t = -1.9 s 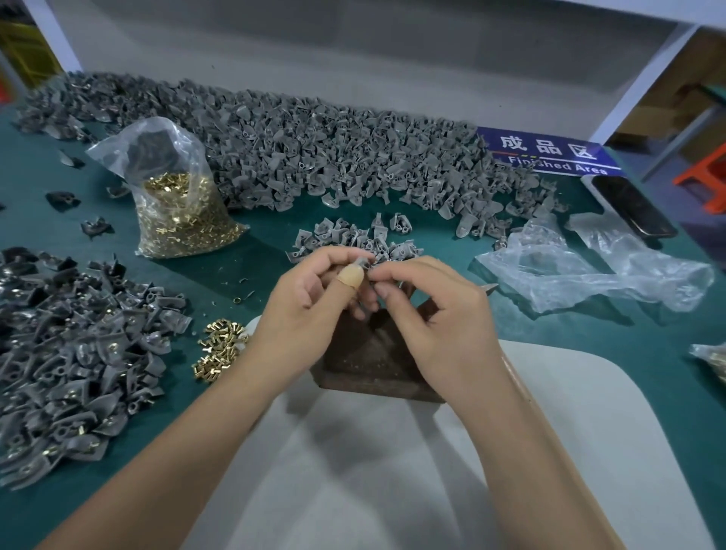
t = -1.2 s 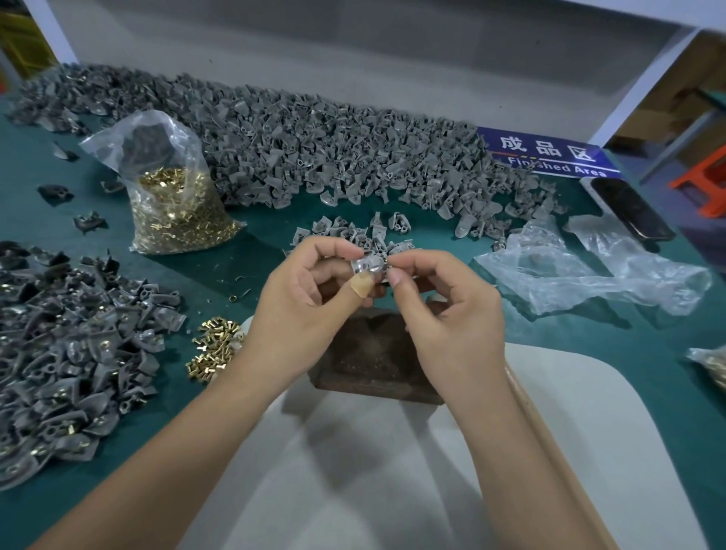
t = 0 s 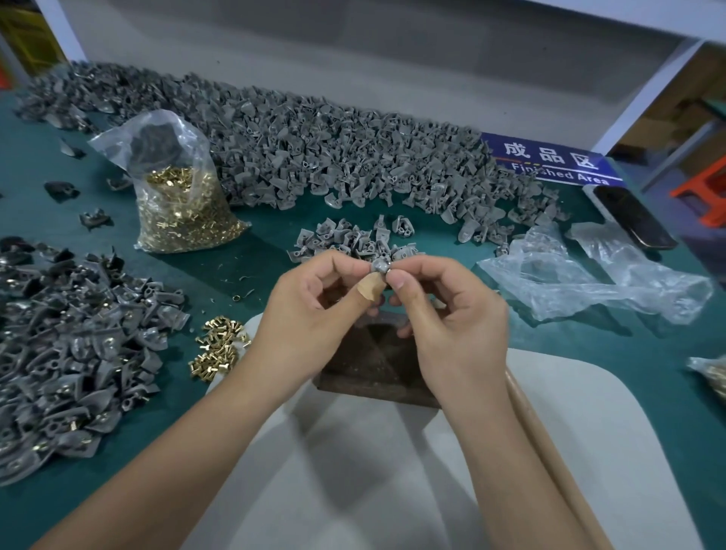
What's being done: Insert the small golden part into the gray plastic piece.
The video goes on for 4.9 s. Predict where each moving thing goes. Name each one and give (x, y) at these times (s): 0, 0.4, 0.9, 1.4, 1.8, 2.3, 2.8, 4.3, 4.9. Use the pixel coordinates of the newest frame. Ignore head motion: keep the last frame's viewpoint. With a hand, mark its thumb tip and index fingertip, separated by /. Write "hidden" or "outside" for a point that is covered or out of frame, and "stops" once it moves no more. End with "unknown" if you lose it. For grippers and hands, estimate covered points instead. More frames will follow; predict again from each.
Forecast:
left hand: (377, 281)/(376, 278) (374, 276)/(388, 243) (377, 280)/(391, 256) (379, 283)/(393, 258) (378, 288)/(386, 260) (373, 277)/(385, 259) (382, 284)/(389, 254) (379, 292)/(380, 256) (377, 279)/(387, 262)
right hand: (398, 271)/(396, 264) (403, 273)/(394, 262) (405, 273)/(399, 265) (402, 273)/(397, 270) (402, 279)/(396, 278) (397, 276)/(389, 276) (405, 270)/(398, 269) (400, 276)/(391, 278) (409, 271)/(396, 264)

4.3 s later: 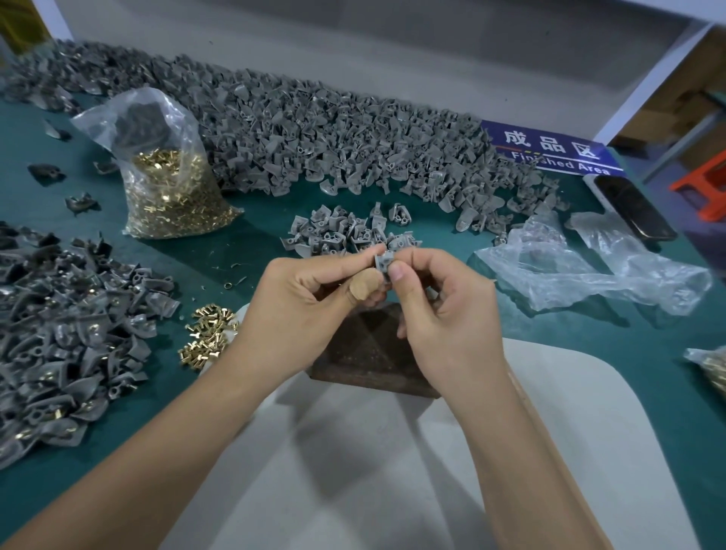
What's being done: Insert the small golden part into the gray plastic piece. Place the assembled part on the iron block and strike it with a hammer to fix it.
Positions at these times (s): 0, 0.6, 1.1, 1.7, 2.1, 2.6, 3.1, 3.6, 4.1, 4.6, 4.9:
wooden-handled hammer: (525, 400) (525, 400) (525, 400) (554, 355) (554, 367) (562, 398) (564, 398) (552, 405) (546, 398) (544, 395) (538, 398)
small gray plastic piece: (383, 262) (384, 258) (381, 261) (406, 323) stops
small golden rivet: hidden hidden (386, 260) (407, 320) stops
left hand: (373, 279)/(375, 242) (372, 266)/(382, 249) (371, 267)/(373, 252) (396, 324)/(401, 319) (393, 322)/(397, 320) (391, 321)/(398, 318) stops
right hand: (395, 263)/(386, 265) (404, 258)/(391, 251) (478, 257)/(464, 259) (511, 338)/(523, 338) (494, 332)/(485, 344) (474, 340)/(450, 285) (488, 332)/(462, 287) (473, 334)/(453, 296) (474, 331)/(456, 302) (482, 325)/(463, 294) (466, 333)/(450, 305)

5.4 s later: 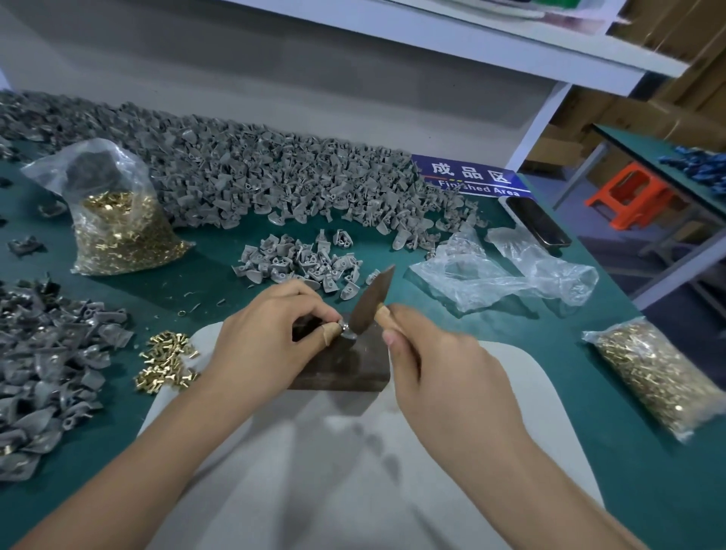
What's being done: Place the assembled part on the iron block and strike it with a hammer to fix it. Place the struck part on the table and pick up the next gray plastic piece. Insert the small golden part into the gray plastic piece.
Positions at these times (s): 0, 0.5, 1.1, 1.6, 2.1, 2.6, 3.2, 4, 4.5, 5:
wooden-handled hammer: (438, 369) (463, 357) (392, 399) stops
small gray plastic piece: (348, 331) (350, 329) (348, 328) (136, 331) hidden hidden hidden hidden hidden hidden
small gray plastic piece: (373, 277) (373, 277) (373, 277) (373, 277) (373, 277) (373, 277) (373, 277) (375, 277) (359, 278) (336, 279)
left hand: (336, 327)/(337, 324) (338, 324)/(337, 322) (338, 322)/(337, 320) (122, 337)/(118, 335) (35, 352)/(31, 347) (32, 348)/(31, 336) (231, 277)/(233, 273) (383, 282)/(379, 267) (364, 297)/(379, 287) (326, 294)/(334, 276)
right hand: (388, 328)/(378, 310) (428, 301)/(423, 305) (431, 327)/(428, 357) (219, 318)/(212, 328) (141, 329)/(150, 326) (203, 312)/(195, 316) (252, 296)/(232, 290) (409, 286)/(416, 287) (388, 284)/(384, 279) (345, 277)/(351, 290)

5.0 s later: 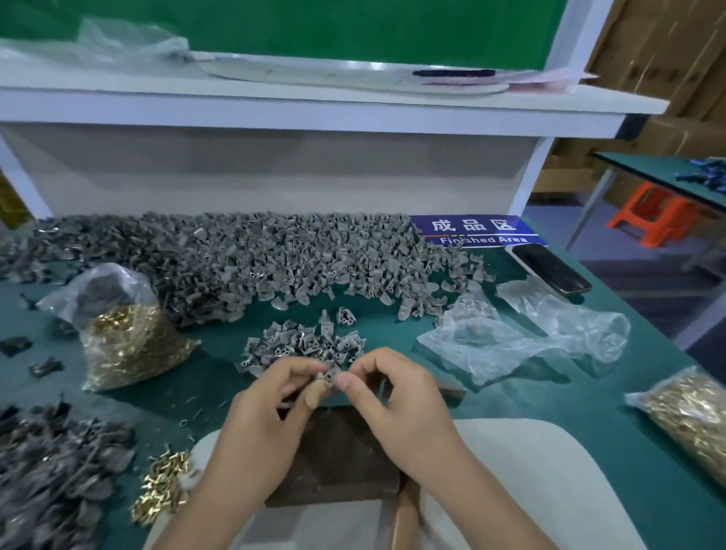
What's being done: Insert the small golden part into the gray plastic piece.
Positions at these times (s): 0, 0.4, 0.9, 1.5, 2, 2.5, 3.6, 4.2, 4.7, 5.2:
small gray plastic piece: (331, 375) (344, 379) (345, 385) (345, 388) (344, 386) (344, 387) (337, 383) (346, 392) (346, 392) (352, 417)
small golden rivet: hidden (357, 375) (353, 383) (351, 387) (349, 387) (346, 384) (339, 383) (349, 391) (348, 391) (372, 433)
left hand: (325, 390)/(329, 374) (331, 393)/(334, 371) (337, 400)/(339, 380) (339, 401)/(342, 384) (340, 393)/(340, 381) (340, 396)/(337, 385) (331, 389)/(331, 378) (341, 400)/(340, 391) (343, 398)/(345, 392) (343, 412)/(344, 409)
right hand: (341, 373)/(349, 385) (368, 371)/(366, 377) (363, 378)/(360, 381) (360, 382)/(356, 384) (358, 382)/(350, 380) (355, 387)/(351, 385) (346, 384)/(341, 380) (357, 396)/(353, 400) (355, 397)/(348, 397) (420, 431)/(429, 413)

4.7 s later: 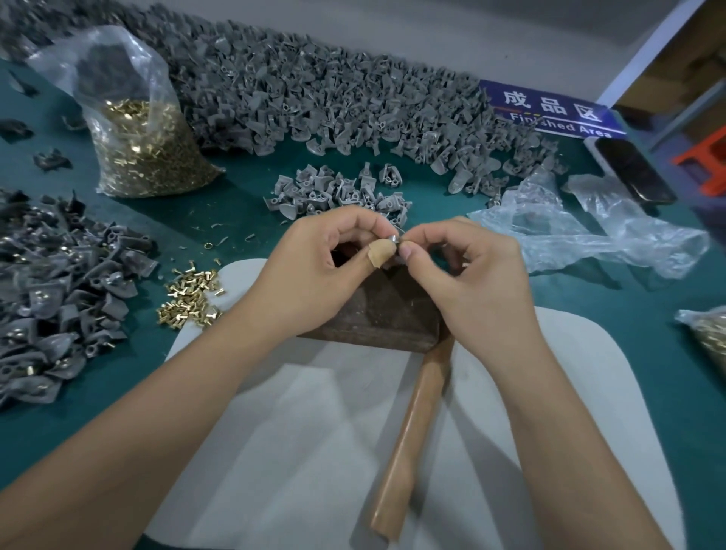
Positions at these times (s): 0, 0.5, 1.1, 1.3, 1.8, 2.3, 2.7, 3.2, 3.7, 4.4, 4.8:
small gray plastic piece: (395, 242) (394, 270) (386, 240) (386, 236) (388, 231) (387, 232) (389, 232) (397, 230) (394, 234) (397, 232) (395, 222)
small golden rivet: (397, 240) (415, 288) (399, 246) (393, 231) (393, 230) (390, 233) (392, 231) (401, 230) (401, 231) (400, 232) (400, 221)
left hand: (392, 245)/(394, 241) (387, 261)/(389, 258) (377, 234)/(380, 229) (379, 235)/(381, 220) (385, 238)/(383, 230) (386, 240)/(385, 230) (382, 237)/(380, 226) (391, 240)/(390, 224) (390, 240)/(393, 227) (394, 239)/(395, 223) (395, 232)/(395, 216)
right hand: (404, 248)/(399, 245) (461, 299)/(472, 286) (415, 230)/(411, 225) (406, 227)/(399, 220) (406, 228)/(399, 225) (405, 229)/(400, 229) (402, 232)/(395, 230) (412, 231)/(409, 232) (403, 244)/(398, 249) (404, 245)/(400, 248) (413, 231)/(406, 223)

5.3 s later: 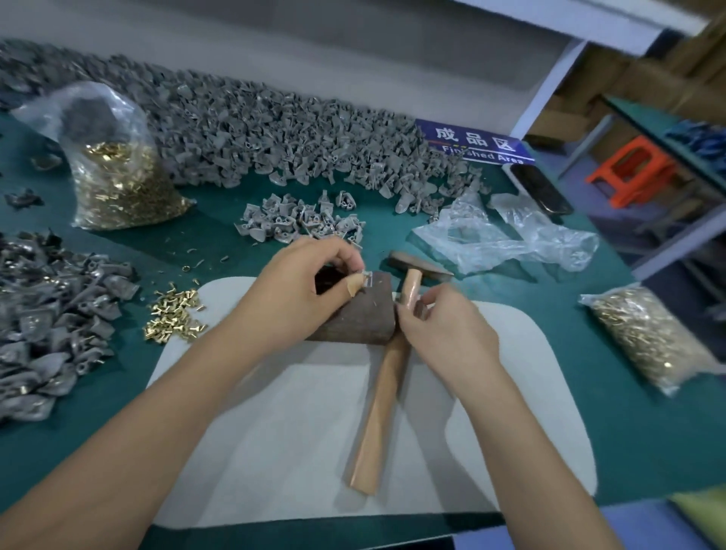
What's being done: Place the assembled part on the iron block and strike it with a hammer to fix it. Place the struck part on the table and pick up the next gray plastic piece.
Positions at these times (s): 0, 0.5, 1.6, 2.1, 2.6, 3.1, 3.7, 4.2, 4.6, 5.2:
wooden-handled hammer: (391, 363) (472, 338) (442, 318) (438, 315) (439, 311) (458, 315) (395, 345) stops
small gray plastic piece: (365, 279) (359, 277) (356, 276) (356, 276) (355, 277) (354, 277) (354, 277) (138, 243) hidden hidden
small golden rivet: (357, 257) (360, 276) (356, 274) (356, 274) (355, 275) (355, 276) (353, 275) hidden hidden hidden
left hand: (361, 279)/(361, 274) (349, 271)/(351, 272) (346, 274)/(345, 272) (347, 273)/(346, 272) (344, 270)/(343, 271) (342, 270)/(343, 272) (345, 268)/(344, 267) (122, 247)/(114, 248) (50, 274)/(34, 274) (41, 264)/(41, 264)
right hand: (400, 299)/(421, 311) (428, 277)/(433, 261) (415, 273)/(409, 282) (414, 269)/(412, 288) (416, 264)/(411, 286) (428, 259)/(426, 275) (397, 260)/(397, 274) (223, 252)/(235, 270) (165, 276)/(166, 282) (166, 267)/(183, 271)

